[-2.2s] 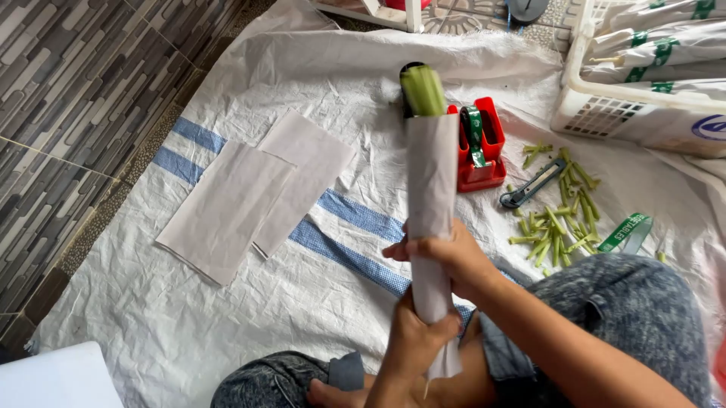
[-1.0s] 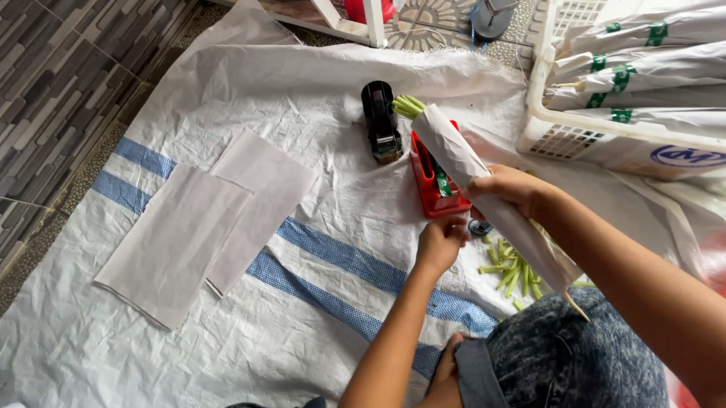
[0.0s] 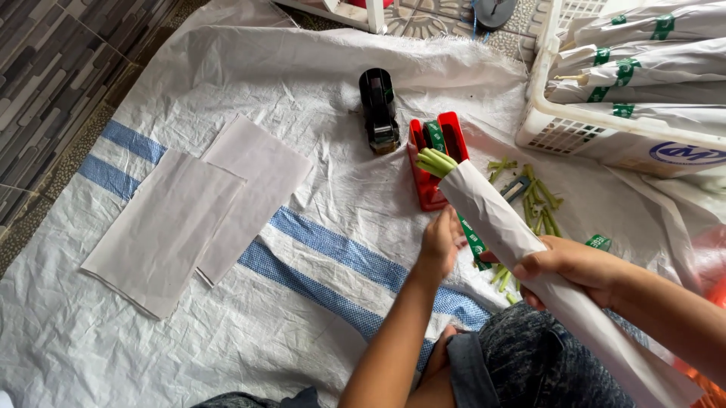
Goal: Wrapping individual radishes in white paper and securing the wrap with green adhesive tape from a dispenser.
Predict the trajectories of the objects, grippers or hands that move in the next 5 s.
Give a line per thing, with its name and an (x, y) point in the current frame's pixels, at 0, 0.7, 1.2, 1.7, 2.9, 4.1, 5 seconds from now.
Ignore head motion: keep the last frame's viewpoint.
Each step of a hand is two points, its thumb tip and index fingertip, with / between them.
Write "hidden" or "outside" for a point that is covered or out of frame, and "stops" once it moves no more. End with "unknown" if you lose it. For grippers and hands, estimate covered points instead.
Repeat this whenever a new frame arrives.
paper-wrapped radish: (550, 283) (586, 290) (590, 244) (529, 231) (527, 225) (533, 233) (548, 248)
strip of green tape: (472, 238) (459, 217) (440, 216) (441, 220) (439, 224) (442, 221) (447, 238)
left hand: (447, 208)/(464, 210) (479, 248)/(483, 250) (448, 252)/(452, 247) (451, 257)/(449, 253) (436, 264)/(436, 255) (423, 225)/(436, 214) (444, 198)/(449, 208)
right hand: (523, 274)/(490, 263) (545, 273)/(530, 263) (589, 267)/(574, 239) (516, 255)/(492, 232) (519, 248)/(495, 227) (526, 252)/(500, 236) (534, 269)/(506, 251)

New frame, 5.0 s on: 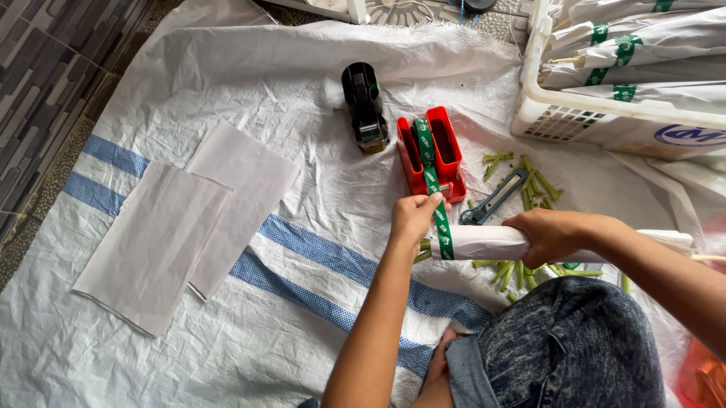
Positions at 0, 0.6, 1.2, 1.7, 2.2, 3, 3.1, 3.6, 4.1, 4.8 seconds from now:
paper-wrapped radish: (550, 243) (554, 249) (547, 290) (530, 308) (526, 304) (492, 339) (466, 338) (416, 233) (439, 297) (484, 322)
strip of green tape: (445, 238) (447, 248) (409, 327) (405, 367) (427, 382) (449, 374) (432, 345) (440, 135) (492, 215) (555, 242)
left hand: (439, 196)/(445, 206) (448, 222)/(447, 216) (399, 316)/(399, 310) (389, 346)/(395, 342) (402, 377)/(400, 319) (394, 394)/(409, 342) outside/(383, 346) (411, 375)/(403, 339) outside/(415, 396) outside/(490, 398)
right hand: (537, 266)/(507, 247) (530, 270)/(512, 246) (509, 296)/(491, 271) (515, 320)/(477, 286) (524, 309)/(485, 290) (500, 342)/(468, 296) (476, 346)/(451, 285) (410, 279)/(390, 236) (459, 365)/(390, 312) (482, 355)/(448, 336)

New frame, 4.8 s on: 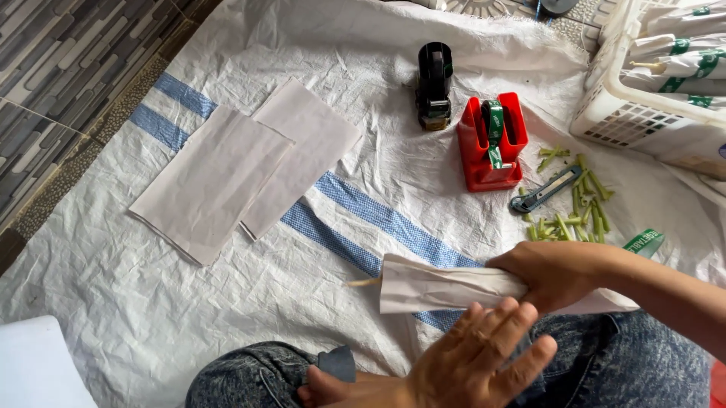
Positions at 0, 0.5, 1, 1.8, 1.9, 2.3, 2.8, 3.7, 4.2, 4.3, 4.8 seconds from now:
paper-wrapped radish: (533, 289) (553, 274) (541, 176) (545, 203) (549, 211) (550, 217) (646, 197) (570, 216) (562, 214) (563, 214) (565, 220)
strip of green tape: (624, 215) (654, 240) (649, 228) (654, 258) (666, 259) (671, 257) (668, 238) (664, 213) (659, 207) (658, 206) (668, 216)
strip of green tape: hidden hidden hidden hidden (484, 170) (491, 176) (503, 199) (491, 202) (486, 205) stops
left hand: (529, 359)/(550, 340) (444, 293)/(443, 276) (388, 211)/(388, 224) (472, 195)/(483, 193) (473, 191)/(487, 189) (495, 214)/(504, 211) (515, 221)/(517, 214) (494, 235)/(488, 231) (487, 241)/(482, 238) (482, 239)/(479, 234) (481, 225)/(473, 206)
right hand: (528, 319)/(493, 300) (546, 304)/(524, 287) (542, 198)/(533, 185) (548, 219)/(522, 212) (553, 235)/(537, 235) (544, 241)/(527, 231) (639, 228)/(612, 195) (558, 238)/(530, 207) (555, 236)/(530, 219) (556, 235)/(533, 220) (556, 242)/(532, 227)

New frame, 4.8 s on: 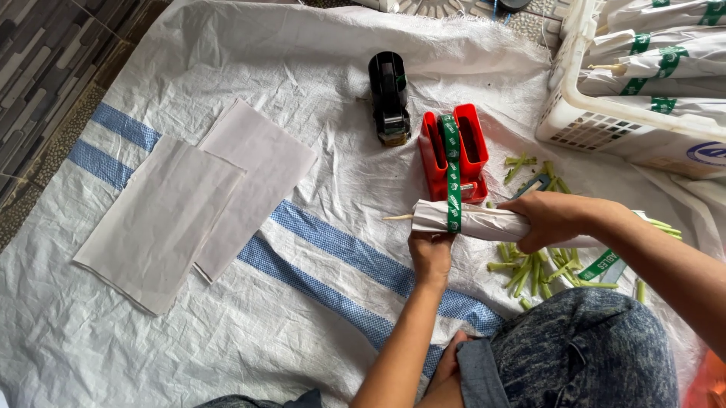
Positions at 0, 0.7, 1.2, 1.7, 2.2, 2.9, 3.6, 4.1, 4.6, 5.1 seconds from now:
paper-wrapped radish: (539, 224) (551, 239) (556, 246) (563, 245) (578, 272) (583, 329) (595, 300) (585, 315) (562, 323) (553, 327)
strip of green tape: (640, 214) (653, 230) (656, 239) (665, 240) (705, 265) hidden hidden hidden outside hidden
strip of green tape: (454, 212) (462, 222) (461, 232) (464, 236) (452, 271) (468, 350) (492, 270) (485, 283) (470, 277) (448, 304)
left hand: (455, 234)/(445, 213) (454, 195)/(457, 208) (459, 194)/(462, 202) (467, 201)/(465, 202) (461, 262)/(462, 242) (463, 345)/(469, 342) (469, 336)/(475, 342) (486, 343)/(482, 367) (490, 344)/(486, 308) (466, 371)/(482, 343)
right hand: (531, 248)/(506, 232) (546, 260)/(520, 249) (554, 269)/(520, 255) (547, 269)/(534, 251) (548, 292)/(530, 265) (583, 397)/(542, 328) (580, 378)/(548, 323) (569, 381)/(545, 329) (542, 379)/(535, 345) (544, 383)/(523, 350)

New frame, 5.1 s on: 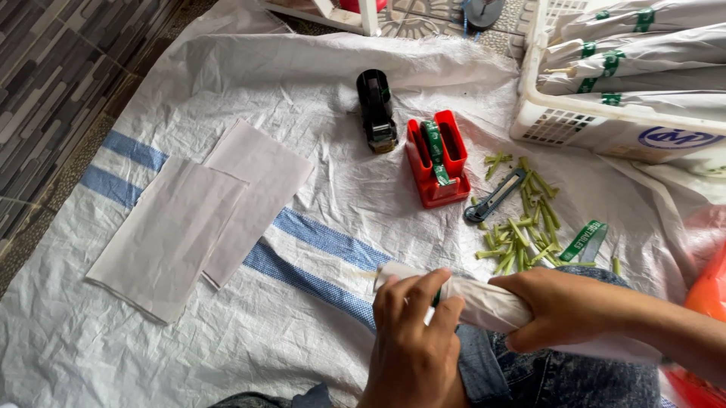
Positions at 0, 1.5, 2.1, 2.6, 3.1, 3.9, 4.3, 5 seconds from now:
paper-wrapped radish: (539, 318) hidden (653, 86) stops
strip of green tape: (437, 296) hidden (587, 95) stops
red plastic bag: (701, 340) (701, 340) (701, 340) (701, 340) (701, 340) outside outside outside
left hand: (451, 335)/(461, 304) (638, 106)/(656, 65) unknown

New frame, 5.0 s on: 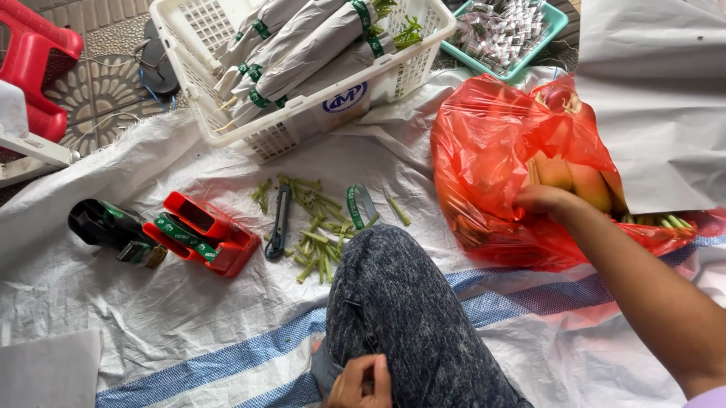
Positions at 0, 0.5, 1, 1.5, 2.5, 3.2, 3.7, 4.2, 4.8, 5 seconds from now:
bare white radish with green stalks: hidden hidden (531, 209) (563, 182) (247, 374) outside (170, 396) (199, 383) (179, 406) (185, 390)
red plastic bag: (522, 176) (533, 175) (546, 173) (556, 159) (431, 258) stops
left hand: (382, 360)/(382, 364) (516, 246)/(526, 203) (509, 251)/(512, 257) (502, 255)/(514, 233) (224, 390)/(224, 356) outside outside outside/(169, 407) outside/(192, 397) outside
right hand: (516, 199)/(514, 209) (505, 206)/(510, 213) (524, 185)/(517, 199) (570, 170)/(556, 181) outside/(306, 393) (227, 403)/(200, 358) outside/(159, 361) (196, 331)/(209, 334) (227, 304)/(206, 293) outside/(196, 392)

